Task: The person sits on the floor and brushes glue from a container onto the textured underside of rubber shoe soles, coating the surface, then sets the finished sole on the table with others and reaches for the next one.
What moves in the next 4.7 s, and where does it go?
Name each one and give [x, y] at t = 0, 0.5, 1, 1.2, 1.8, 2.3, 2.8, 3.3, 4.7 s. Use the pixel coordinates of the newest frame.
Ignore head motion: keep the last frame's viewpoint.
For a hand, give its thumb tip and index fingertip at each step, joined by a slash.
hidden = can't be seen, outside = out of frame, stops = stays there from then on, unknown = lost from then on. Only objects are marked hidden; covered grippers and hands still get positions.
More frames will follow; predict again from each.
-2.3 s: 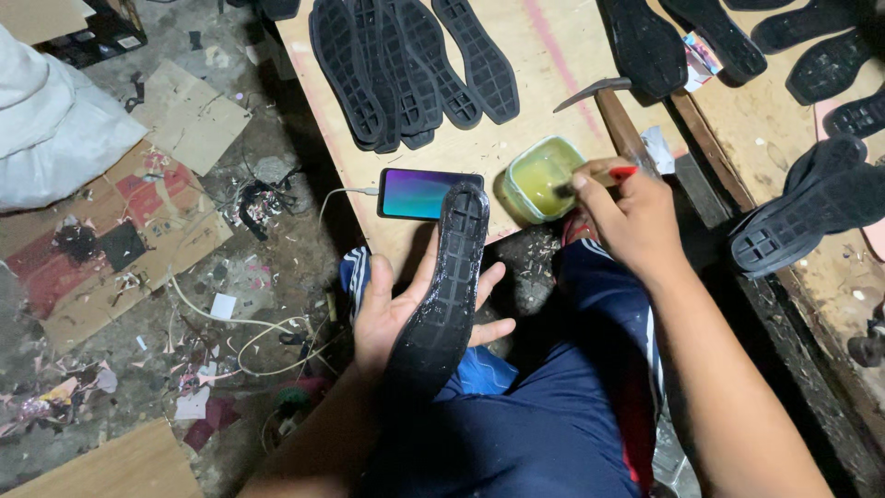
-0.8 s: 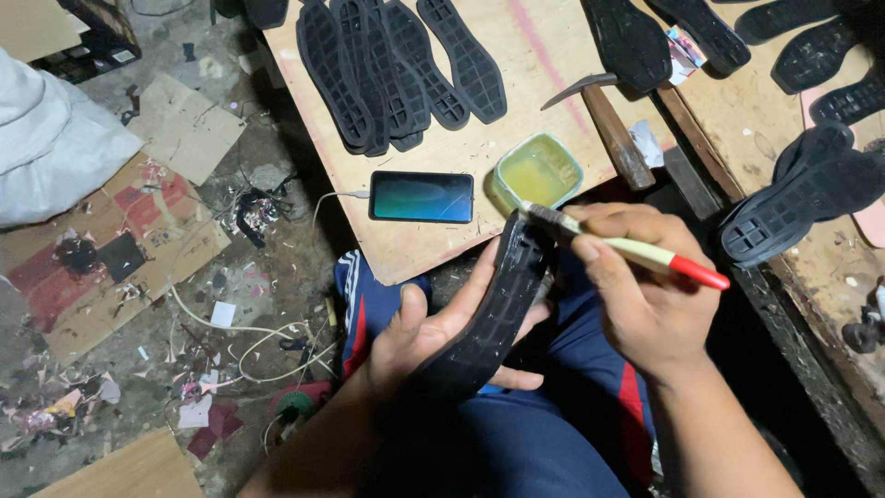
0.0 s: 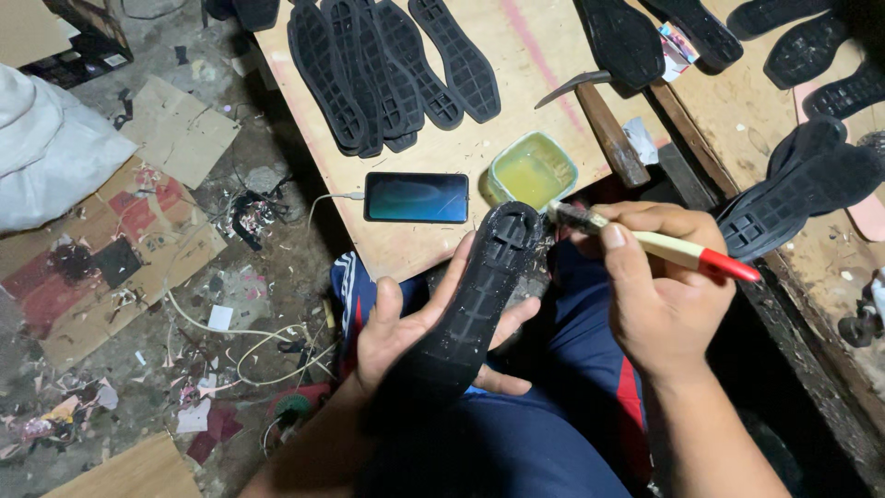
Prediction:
glue brush with cream and red handle: [655, 243] [614, 260] [568, 262] [509, 371] [553, 295] [507, 389] [547, 378] [554, 386] [585, 331]
black rubber shoe sole: [465, 313] [465, 310] [468, 285] [464, 262] [487, 243] [476, 221] [471, 207] [463, 203] [466, 273]
left hand: [375, 279]/[480, 239] [377, 272]/[485, 239] [383, 241]/[487, 229] [376, 226]/[477, 201] [404, 199]/[499, 178] [392, 177]/[483, 143] [381, 163]/[478, 124] [364, 176]/[463, 132] [358, 254]/[487, 222]
right hand: [612, 235]/[626, 224] [565, 271]/[569, 256] [533, 278]/[532, 262] [489, 356]/[488, 336] [516, 298]/[521, 277] [483, 391]/[481, 369] [516, 376]/[509, 364] [523, 381]/[522, 361] [553, 316]/[557, 302]

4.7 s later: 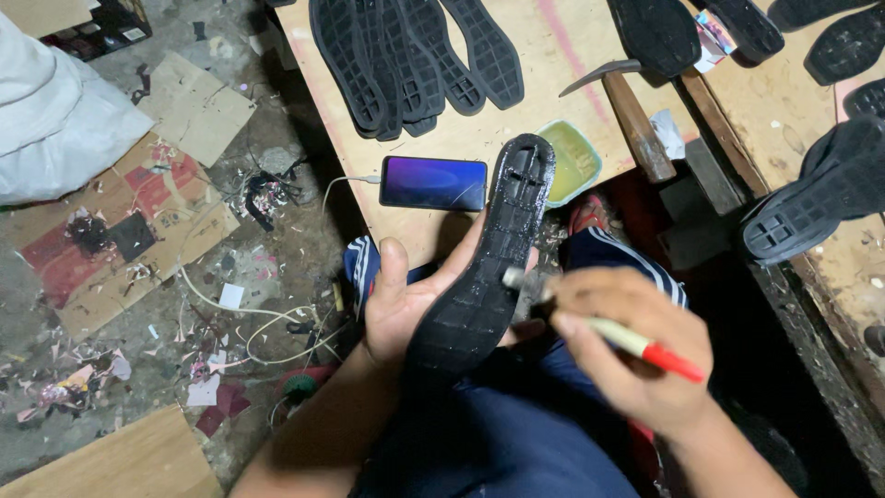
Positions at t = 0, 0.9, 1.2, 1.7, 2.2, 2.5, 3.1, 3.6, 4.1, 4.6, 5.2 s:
glue brush with cream and red handle: [606, 328] [590, 172] [620, 213] [568, 342] [652, 242] [653, 235] [644, 248] [641, 269] [626, 290] [587, 301] [561, 398]
black rubber shoe sole: [484, 263] [427, 281] [446, 285] [455, 276] [468, 298] [475, 304] [478, 304] [470, 301] [458, 290] [468, 244] [476, 192]
left hand: [377, 239]/[507, 212] [329, 255]/[443, 216] [358, 258]/[467, 219] [373, 244]/[475, 210] [389, 264]/[501, 234] [399, 263]/[507, 241] [404, 268]/[508, 239] [397, 271]/[498, 236] [399, 230]/[491, 221] [372, 197]/[492, 183] [383, 163]/[475, 123]
right hand: [572, 311]/[578, 297] [584, 173]/[591, 159] [611, 210]/[604, 200] [542, 350]/[541, 333] [614, 243]/[624, 223] [617, 232]/[627, 214] [608, 247]/[621, 225] [602, 264]/[614, 251] [590, 292]/[594, 277] [561, 312]/[565, 293] [539, 388]/[543, 369]

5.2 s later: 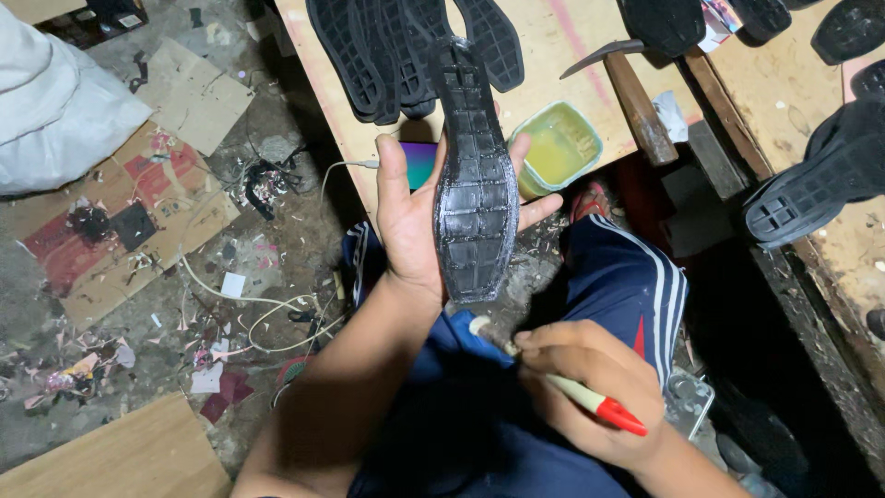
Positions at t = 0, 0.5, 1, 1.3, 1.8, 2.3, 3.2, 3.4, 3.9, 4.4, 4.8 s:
glue brush with cream and red handle: [559, 379] [543, 379] [542, 337] [609, 380] [630, 332] [679, 286] [625, 282] [614, 293] [604, 328] [661, 286] [653, 289]
black rubber shoe sole: [474, 174] [494, 187] [523, 207] [516, 229] [514, 270] [458, 227] [491, 311] [476, 281] [496, 238] [543, 94] outside
left hand: [380, 145]/[473, 103] [409, 149]/[507, 116] [436, 159]/[539, 137] [422, 176]/[549, 169] [423, 224]/[550, 222] [405, 164]/[483, 163] [374, 198]/[497, 214] [294, 193]/[429, 166] [387, 202]/[476, 171] [485, 15]/[539, 32] outside
right hand: [536, 370]/[540, 351] [519, 363]/[521, 340] [523, 353]/[519, 324] [566, 379]/[564, 356] [594, 334]/[602, 307] [704, 271]/[677, 272] [650, 233]/[589, 235] [639, 242]/[580, 248] [628, 287]/[564, 273] [706, 242]/[659, 251] [691, 243]/[653, 265]

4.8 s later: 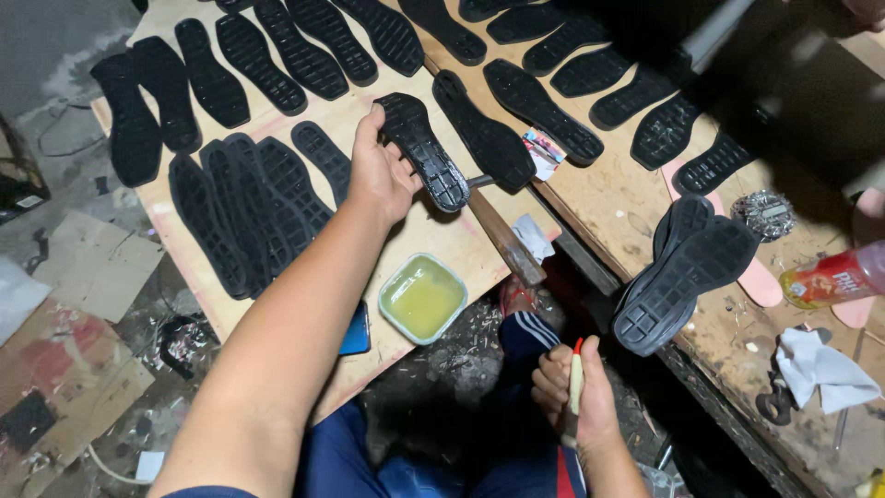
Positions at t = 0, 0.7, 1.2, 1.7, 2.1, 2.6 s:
black rubber shoe sole: [420, 149] [439, 143] stops
black rubber shoe sole: [329, 163] [329, 163] [329, 163] [343, 177] [336, 170] [249, 185]
left hand: [375, 98]/[417, 103] [409, 103]/[434, 112] [431, 127]/[424, 131] [387, 233]/[359, 197] [378, 221]/[368, 211] [296, 236]/[289, 213]
right hand: [596, 337]/[567, 367] [592, 340]/[565, 374] [591, 337]/[561, 373] [590, 329]/[559, 361] [588, 324]/[555, 354] [591, 320]/[552, 345]

